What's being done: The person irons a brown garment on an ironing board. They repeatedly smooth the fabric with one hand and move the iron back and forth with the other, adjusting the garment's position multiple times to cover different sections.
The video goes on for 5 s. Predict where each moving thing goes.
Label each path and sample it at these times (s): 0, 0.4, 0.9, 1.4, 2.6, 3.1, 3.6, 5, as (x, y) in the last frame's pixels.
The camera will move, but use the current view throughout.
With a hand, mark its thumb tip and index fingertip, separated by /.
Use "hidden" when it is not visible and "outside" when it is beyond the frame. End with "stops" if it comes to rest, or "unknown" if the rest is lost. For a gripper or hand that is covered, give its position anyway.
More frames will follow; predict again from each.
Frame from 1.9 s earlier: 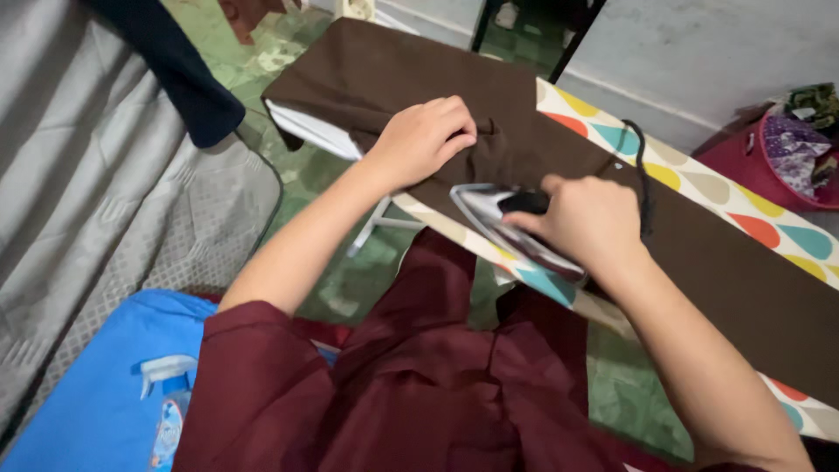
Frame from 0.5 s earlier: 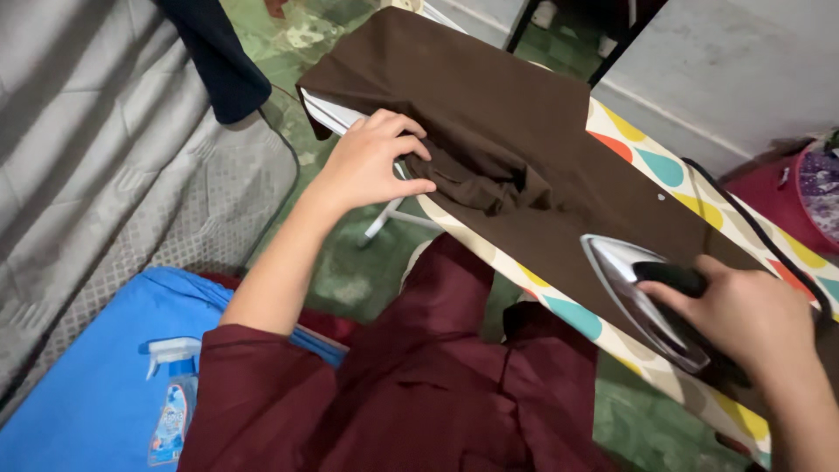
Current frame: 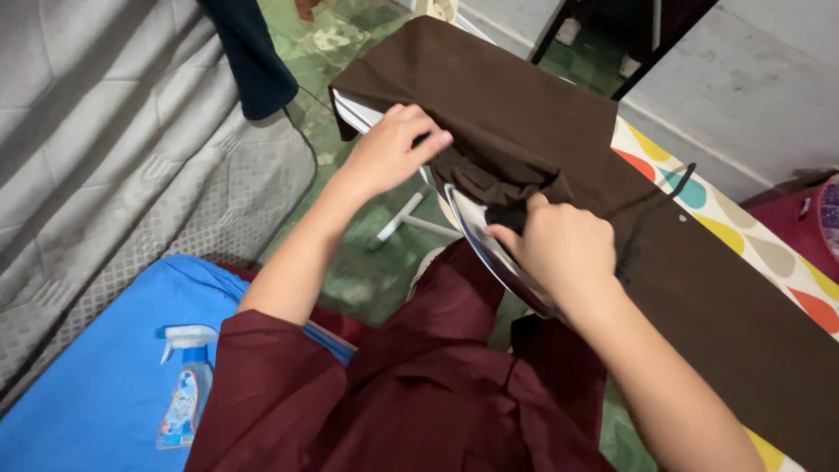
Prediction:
black and silver clothes iron: (509, 244) (517, 255) (493, 240) (823, 401) (653, 174) (642, 157) (707, 249) (651, 259)
brown trousers: (596, 197) (599, 203) (597, 198) (627, 213) stops
left hand: (449, 150)/(437, 144) (434, 147)/(416, 129) (423, 135)/(411, 119) (587, 290)/(603, 276) (590, 317)/(624, 290) (598, 309)/(627, 282) (586, 317)/(629, 291) (559, 308)/(588, 303)
right hand: (486, 233)/(540, 226) (496, 247)/(549, 239) (480, 234)/(525, 217) (812, 379)/outside (618, 130)/(651, 131) (607, 115)/(638, 111) (700, 228)/(747, 240) (627, 250)/(674, 240)

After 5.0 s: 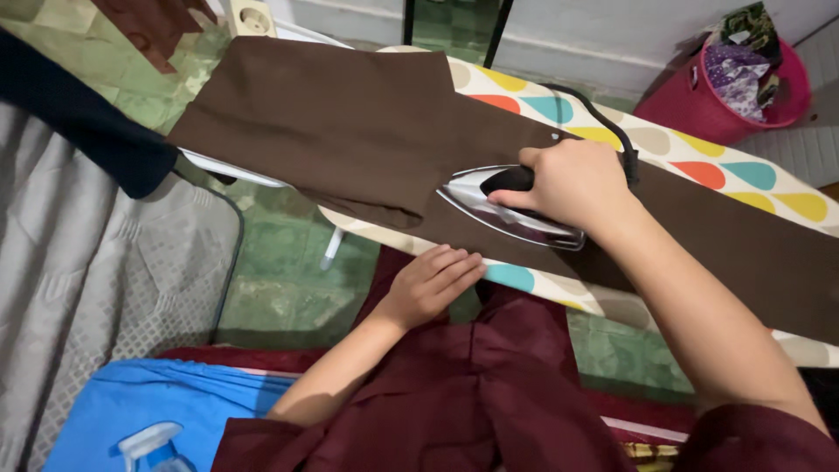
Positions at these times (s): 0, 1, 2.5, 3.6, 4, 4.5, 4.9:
black and silver clothes iron: (518, 203) (809, 293) outside hidden hidden outside outside
brown trousers: (459, 155) (459, 155) (459, 155) (472, 167) (470, 182) (555, 190) (567, 204)
left hand: (460, 281)/(481, 266) (567, 229)/(569, 177) (544, 226)/(529, 169) (166, 122)/(198, 168) (167, 26)/(187, 49) (592, 296)/(610, 246) (453, 244)/(461, 193)
right hand: (492, 204)/(533, 176) (793, 272)/outside (823, 266)/outside (681, 231)/(706, 209) (708, 246)/(717, 225) (781, 216)/(728, 223) outside

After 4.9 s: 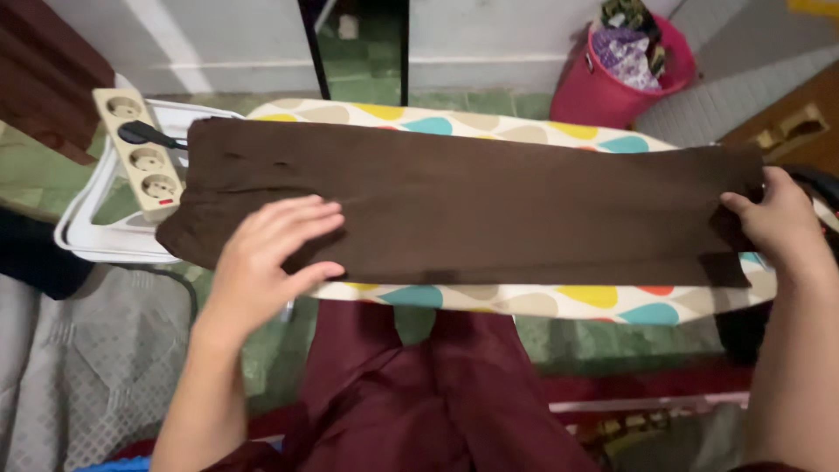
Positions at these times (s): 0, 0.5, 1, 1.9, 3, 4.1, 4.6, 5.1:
black and silver clothes iron: (815, 203) (815, 203) (815, 203) (782, 179) (628, 219) (652, 211) (563, 152) (687, 171)
brown trousers: (465, 207) (448, 208) (437, 211) (428, 217) stops
left hand: (340, 272)/(336, 223) (235, 271)/(249, 230) (188, 248)/(206, 236) (478, 268)/(482, 219) (471, 256)/(467, 205) (473, 265)/(464, 198) (467, 264)/(455, 196) (468, 266)/(457, 203)
right hand: (725, 198)/(752, 183) (743, 240)/(766, 222) (755, 256)/(771, 250) (792, 161)/outside (627, 288)/(651, 246) (637, 271)/(674, 236) (524, 162)/(560, 126) (655, 195)/(695, 166)

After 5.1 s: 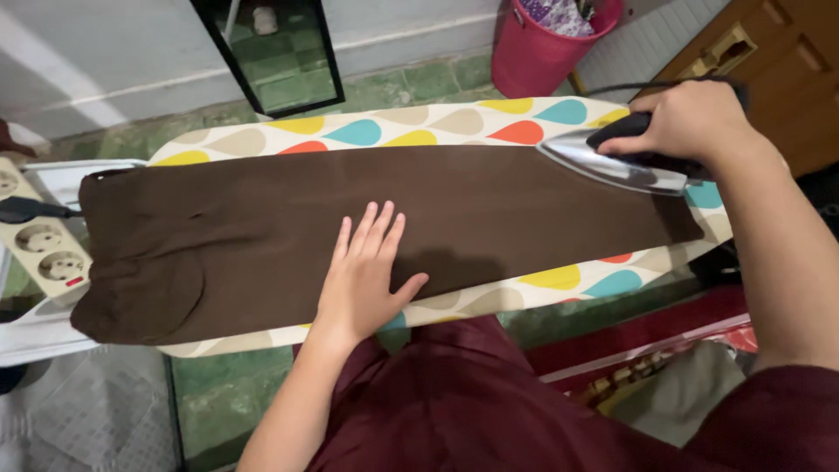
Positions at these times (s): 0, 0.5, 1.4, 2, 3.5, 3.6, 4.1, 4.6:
black and silver clothes iron: (623, 157) (642, 146) (299, 192) (211, 207) (564, 231) (493, 243) (225, 331) (206, 355)
brown trousers: (374, 223) (374, 223) (374, 223) (374, 223) (374, 223) (374, 223) (391, 223) (380, 232)
left hand: (423, 277)/(397, 213) (425, 285)/(407, 228) (341, 347)/(333, 313) (327, 349)/(325, 318) (102, 344)/(79, 327) (50, 335)/(21, 333) (58, 311)/(57, 319) (56, 312)/(56, 318)
right hand: (600, 158)/(635, 120) (630, 145)/(659, 110) (269, 201)/(297, 154) (175, 216)/(218, 170) (550, 252)/(573, 208) (499, 257)/(512, 210) (188, 342)/(227, 286) (175, 369)/(213, 309)

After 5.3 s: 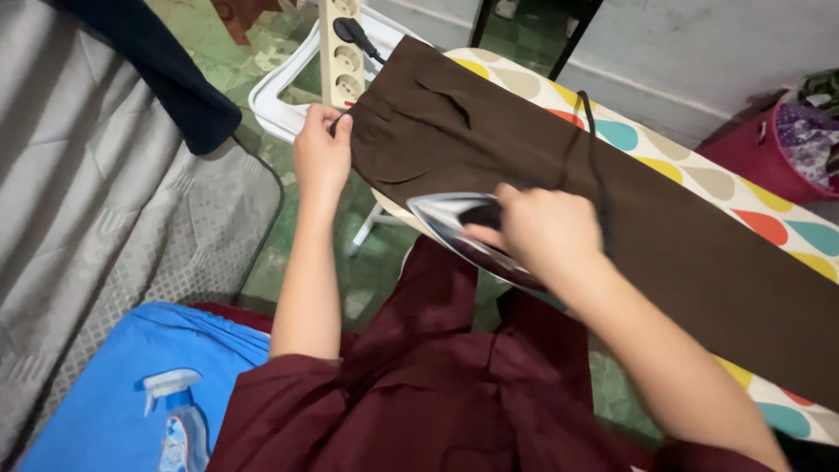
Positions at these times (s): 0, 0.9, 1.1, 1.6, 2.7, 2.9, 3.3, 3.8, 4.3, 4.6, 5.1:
black and silver clothes iron: (478, 231) (577, 216) (600, 257) (736, 276) outside outside outside (551, 96) (529, 87) (576, 111) outside
brown trousers: (596, 216) (617, 208) stops
left hand: (348, 116)/(336, 116) (440, 160)/(443, 127) (443, 160)/(446, 126) (443, 157)/(448, 124) (598, 239)/(612, 192) (606, 250)/(622, 208) (599, 308)/(616, 275) (573, 299)/(589, 267) (568, 297)/(586, 267) (566, 295)/(582, 265) (591, 277)/(599, 249)
right hand: (465, 233)/(515, 211) (516, 217)/(563, 190) (531, 264)/(573, 240) (599, 288)/(651, 270) (786, 309)/outside outside (660, 202)/(708, 177) (501, 111)/(541, 78) (491, 105)/(535, 82) (528, 120)/(581, 108) (718, 235)/(778, 220)

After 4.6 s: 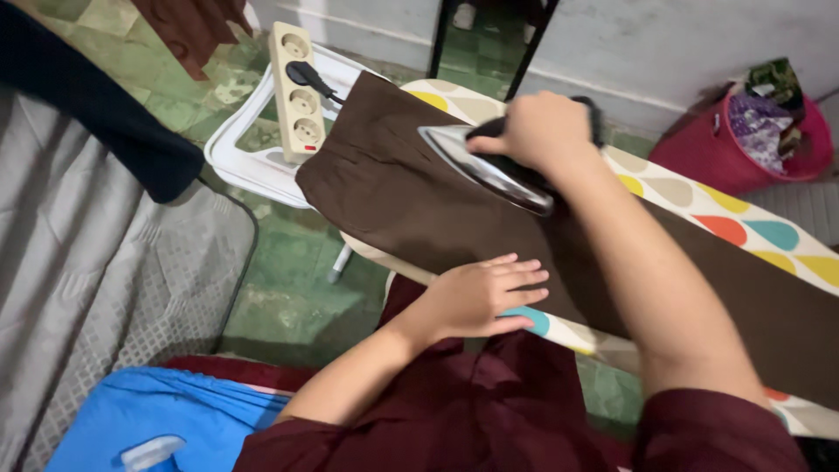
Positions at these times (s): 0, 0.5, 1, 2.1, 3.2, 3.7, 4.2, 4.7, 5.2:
black and silver clothes iron: (493, 164) (801, 311) outside outside outside outside outside outside outside
brown trousers: (557, 243) (557, 243) (557, 243) (598, 242) (617, 229) (597, 237) (559, 214) (583, 229) (519, 206)
left hand: (527, 327)/(540, 294) (548, 307)/(553, 277) (595, 299)/(609, 251) (438, 108)/(456, 85) (348, 176)/(353, 167) (327, 219)/(340, 203) (603, 305)/(612, 296) (621, 237)/(604, 247) (216, 61)/(244, 48)
right hand: (472, 152)/(523, 135) (666, 250)/(721, 229) (820, 279)/outside (814, 289)/(807, 267) (831, 355)/outside outside outside (782, 345)/(791, 310) (796, 388)/(812, 374)

